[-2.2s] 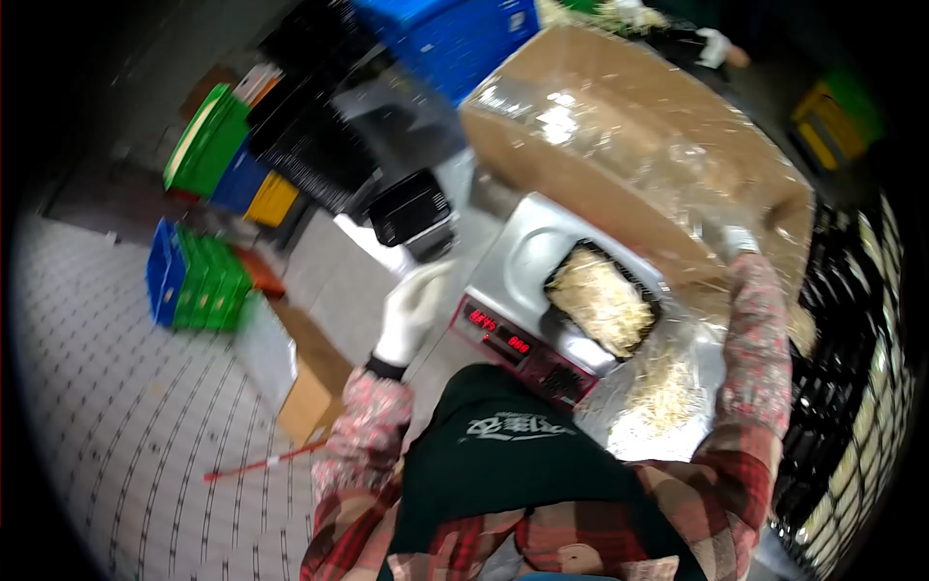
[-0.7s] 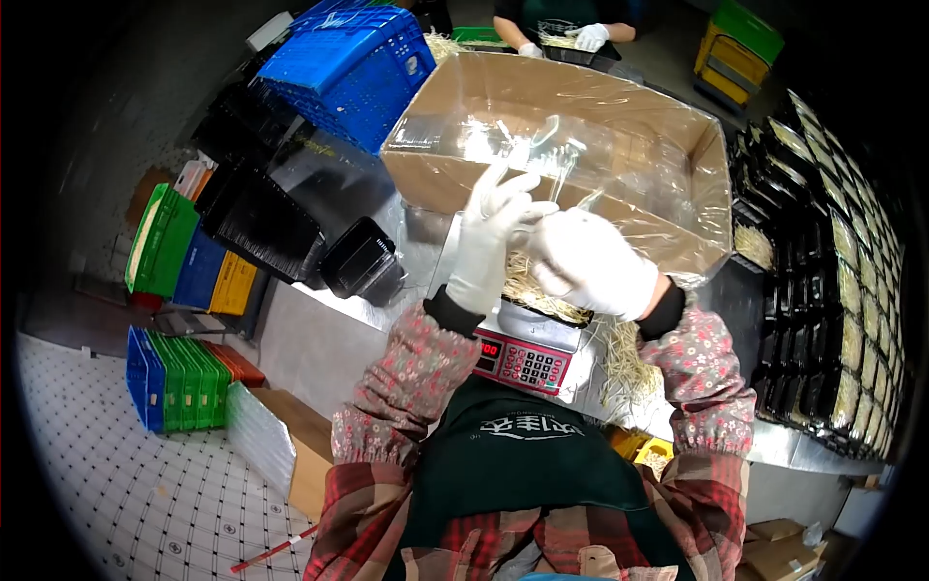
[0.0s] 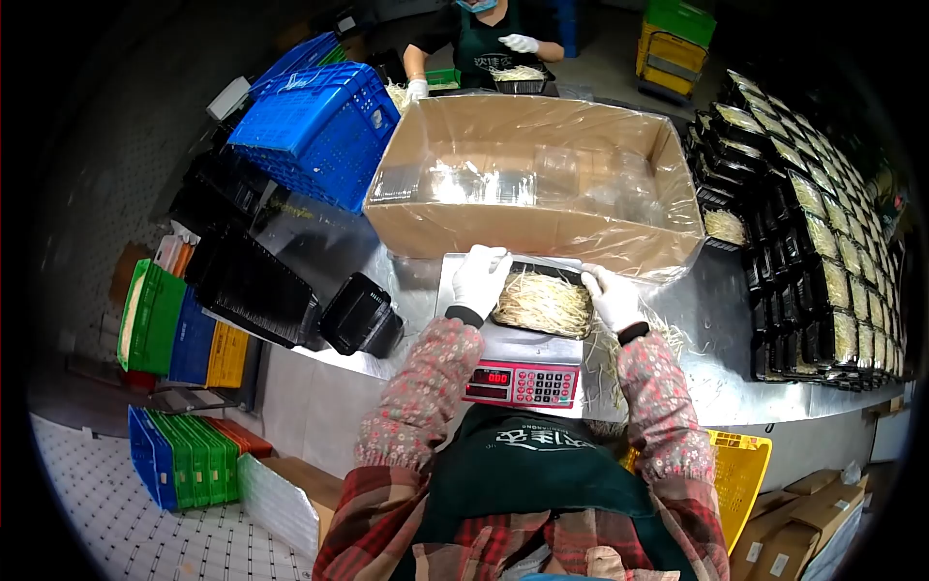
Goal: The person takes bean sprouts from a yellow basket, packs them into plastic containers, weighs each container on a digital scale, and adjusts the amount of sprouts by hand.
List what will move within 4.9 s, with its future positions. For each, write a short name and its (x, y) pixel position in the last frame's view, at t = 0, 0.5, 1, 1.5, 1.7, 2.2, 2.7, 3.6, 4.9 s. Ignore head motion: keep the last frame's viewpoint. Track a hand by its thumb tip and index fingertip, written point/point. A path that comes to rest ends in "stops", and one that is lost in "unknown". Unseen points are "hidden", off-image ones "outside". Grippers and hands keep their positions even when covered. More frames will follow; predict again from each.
black plastic tray: (541, 302) (542, 302) (553, 298) (660, 327) (723, 262) (733, 217) stops
clear plastic lid: (541, 295) (543, 300) (554, 297) (663, 324) (724, 260) (734, 215) stops
black plastic tray: (354, 312) (354, 312) (354, 312) (354, 312) (354, 312) (354, 312) (355, 308) (684, 334) (697, 368)
left hand: (506, 260)/(501, 254) (506, 273)/(506, 272) (510, 329)/(509, 328) (623, 303)/(619, 287) (642, 284)/(640, 255) (462, 312)/(451, 294) (375, 326)/(365, 320) (660, 353)/(670, 352) (697, 464)/(699, 460)
right hand: (585, 277)/(588, 267) (581, 276)/(584, 280) (589, 336)/(604, 334) (686, 328)/(691, 320) (744, 275)/(747, 277) (738, 224)/(734, 233) (686, 364)/(701, 351) (605, 425)/(608, 420) (634, 548)/(636, 562)

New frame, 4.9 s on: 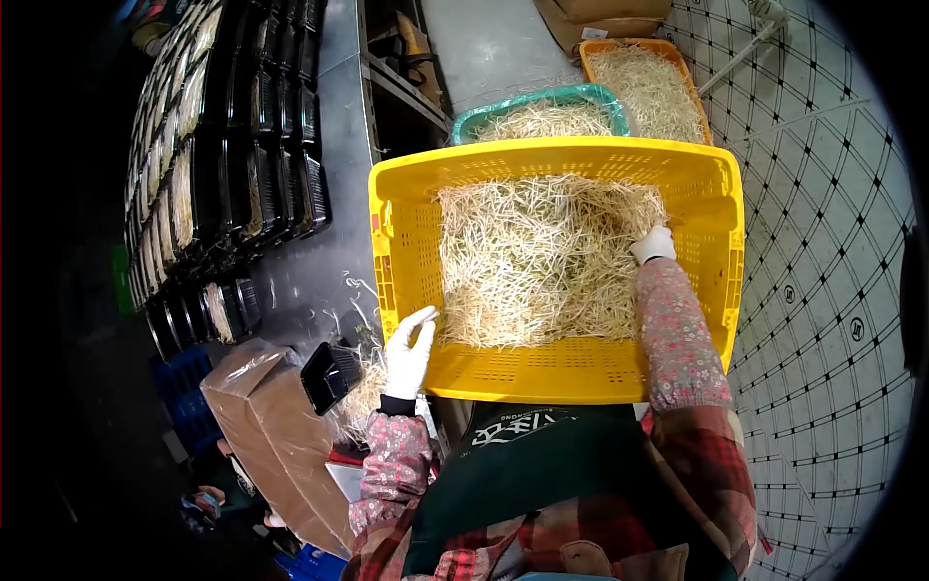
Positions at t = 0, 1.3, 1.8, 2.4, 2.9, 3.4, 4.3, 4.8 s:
bunch of bean sprouts: hidden (504, 232) (502, 280) (505, 277) (514, 249) (546, 259) (482, 292) (497, 255)
left hand: (431, 324)/(431, 309) (489, 223)/(475, 213) (494, 301)/(480, 252) (501, 300)/(488, 269) (497, 312)/(516, 263) (515, 256)/(512, 248) (454, 293)/(446, 269) (294, 394)/(280, 402)
right hand: (633, 245)/(658, 223) (507, 234)/(518, 194) (519, 295)/(512, 250) (534, 281)/(516, 241) (544, 278)/(520, 211) (580, 264)/(571, 243) (510, 325)/(512, 244) (523, 270)/(520, 203)

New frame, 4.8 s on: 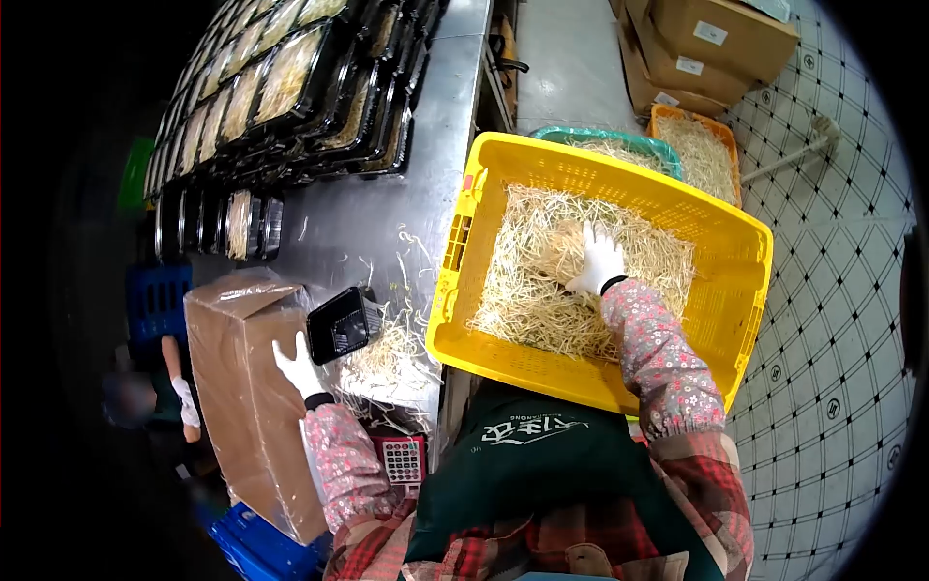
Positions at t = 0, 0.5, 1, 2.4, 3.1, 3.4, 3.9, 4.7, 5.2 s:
black plastic tray: (343, 324) (357, 317) (297, 446) (323, 479) stops
bunch of bean sprouts: (566, 254) (576, 269) (373, 370) (317, 483) stops
left hand: (298, 333)/(276, 338) (340, 347)/(337, 349) (315, 432)/(272, 440) (318, 491)/(301, 485) (309, 502)/(291, 499) (317, 493)/(300, 491) (310, 505)/(290, 501) (329, 505)/(286, 499) (333, 483)/(291, 478)
right hand: (574, 278)/(593, 217) (588, 294)/(596, 237) (407, 377)/(356, 339) (293, 448)/(287, 437) (332, 509)/(287, 500) (313, 472)/(305, 464) (318, 481)/(283, 467) (295, 476)/(265, 461) (322, 484)/(308, 463)

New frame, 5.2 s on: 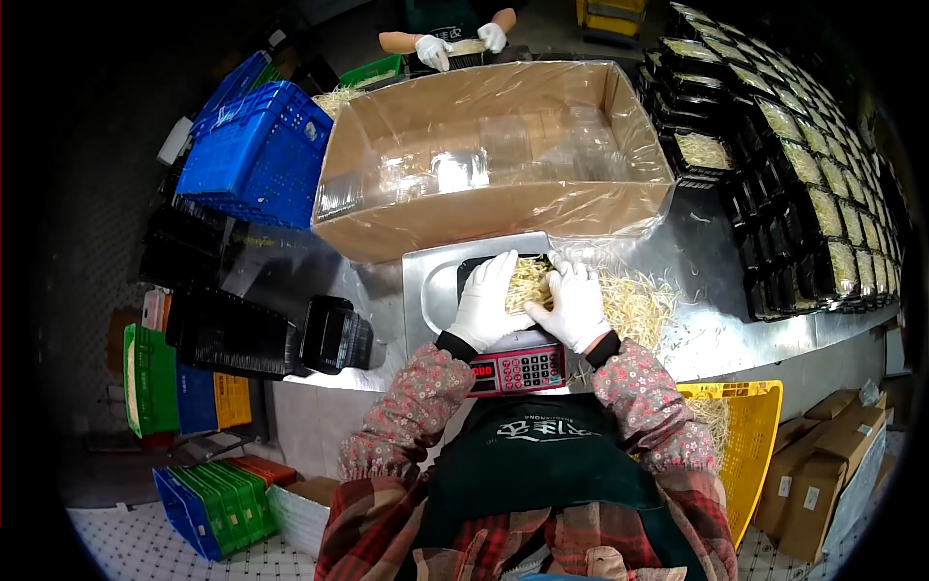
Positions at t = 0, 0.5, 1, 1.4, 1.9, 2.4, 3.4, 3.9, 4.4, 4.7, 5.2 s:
clear plastic lid: hidden hidden hidden hidden hidden hidden (586, 158) (570, 156) (677, 131) (630, 192) (515, 287)
left hand: (530, 318)/(513, 254) (536, 321)/(528, 262) (511, 333)/(500, 259) (470, 331)/(442, 263) (469, 333)/(447, 257) (464, 317)/(460, 252) (486, 340)/(478, 309) (483, 345)/(475, 323) (479, 346)/(474, 324) (428, 295)/(381, 252) (467, 283)/(456, 268)
right hand: (529, 306)/(551, 282) (575, 321)/(578, 272) (640, 293)/(641, 289) (533, 302)/(528, 289) (561, 292)/(553, 281) (563, 291)/(551, 295) (573, 137)/(592, 111) (569, 123)/(563, 99) (677, 141)/(683, 145) (650, 177)/(662, 141) (564, 270)/(563, 253)

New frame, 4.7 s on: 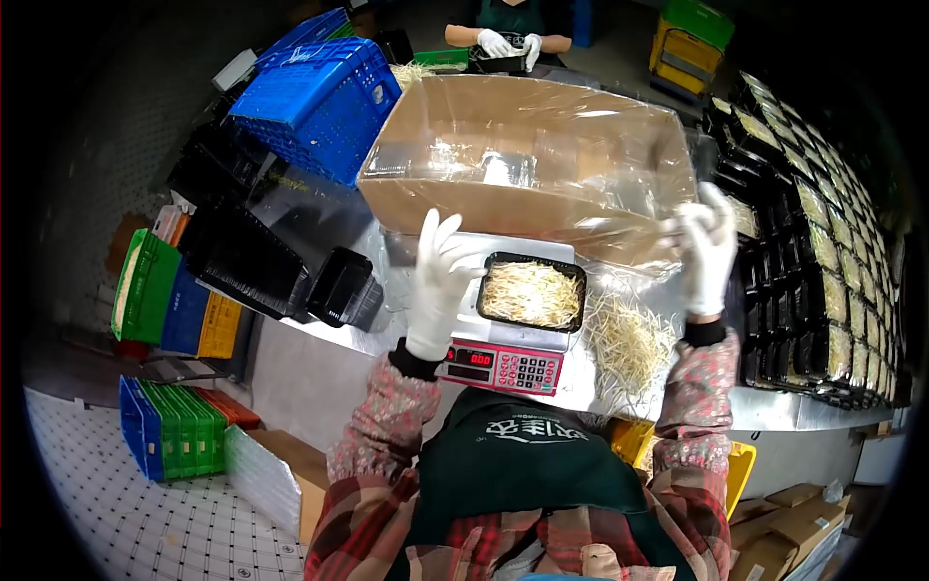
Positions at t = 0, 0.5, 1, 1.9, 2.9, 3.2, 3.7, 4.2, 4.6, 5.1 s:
black plastic tray: (531, 292) (531, 292) (532, 293) (588, 326) (744, 206) stops
clear plastic lid: (663, 225) (535, 288) (533, 289) (582, 325) (747, 202) stops
black plastic tray: (340, 285) (340, 285) (340, 285) (340, 285) (340, 285) (337, 278) (390, 174) (649, 318) (642, 314) (642, 314)
bunch of bean sprouts: (531, 292) (531, 292) (532, 292) (585, 326) (747, 202) stops
left hand: (469, 258)/(434, 210) (495, 269)/(488, 252) (497, 267)/(498, 257) (538, 309)/(531, 299) (368, 306)/(318, 290) (353, 303)/(346, 299) (403, 204)/(398, 197) (617, 337)/(633, 332) (663, 487)/(686, 478) (646, 484)/(655, 478)
right hand: (686, 212)/(703, 186) (586, 282)/(588, 267) (571, 267)/(573, 273) (629, 328)/(640, 317) (742, 253)/(734, 252) (707, 285)/(701, 280) (459, 368)/(460, 327) (593, 420)/(618, 405) (633, 562)/(636, 571) (634, 531)/(632, 553)

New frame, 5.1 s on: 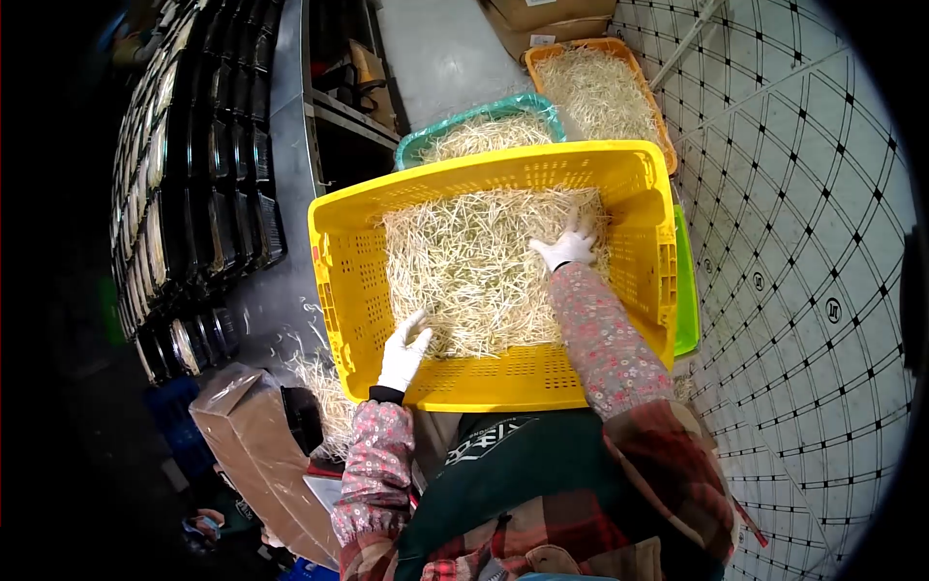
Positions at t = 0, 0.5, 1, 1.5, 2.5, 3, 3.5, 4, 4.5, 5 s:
bunch of bean sprouts: hidden hidden (542, 300) (547, 297) (558, 206) (559, 246) (563, 260) (554, 272) (554, 272) (484, 253)
left hand: (428, 333)/(422, 312) (408, 321)/(406, 305) (414, 332)/(395, 307) (418, 329)/(416, 314) (397, 312)/(393, 305) (411, 313)/(389, 297) (394, 313)/(387, 299) (395, 316)/(387, 304) (407, 314)/(389, 309) (408, 296)/(400, 301)
right hand: (532, 246)/(576, 211) (543, 276)/(575, 232) (554, 313)/(549, 262) (551, 295)/(553, 272) (545, 234)/(550, 201) (558, 319)/(593, 266) (571, 275)/(574, 237) (549, 331)/(535, 290) (554, 318)/(540, 293) (483, 284)/(493, 230)

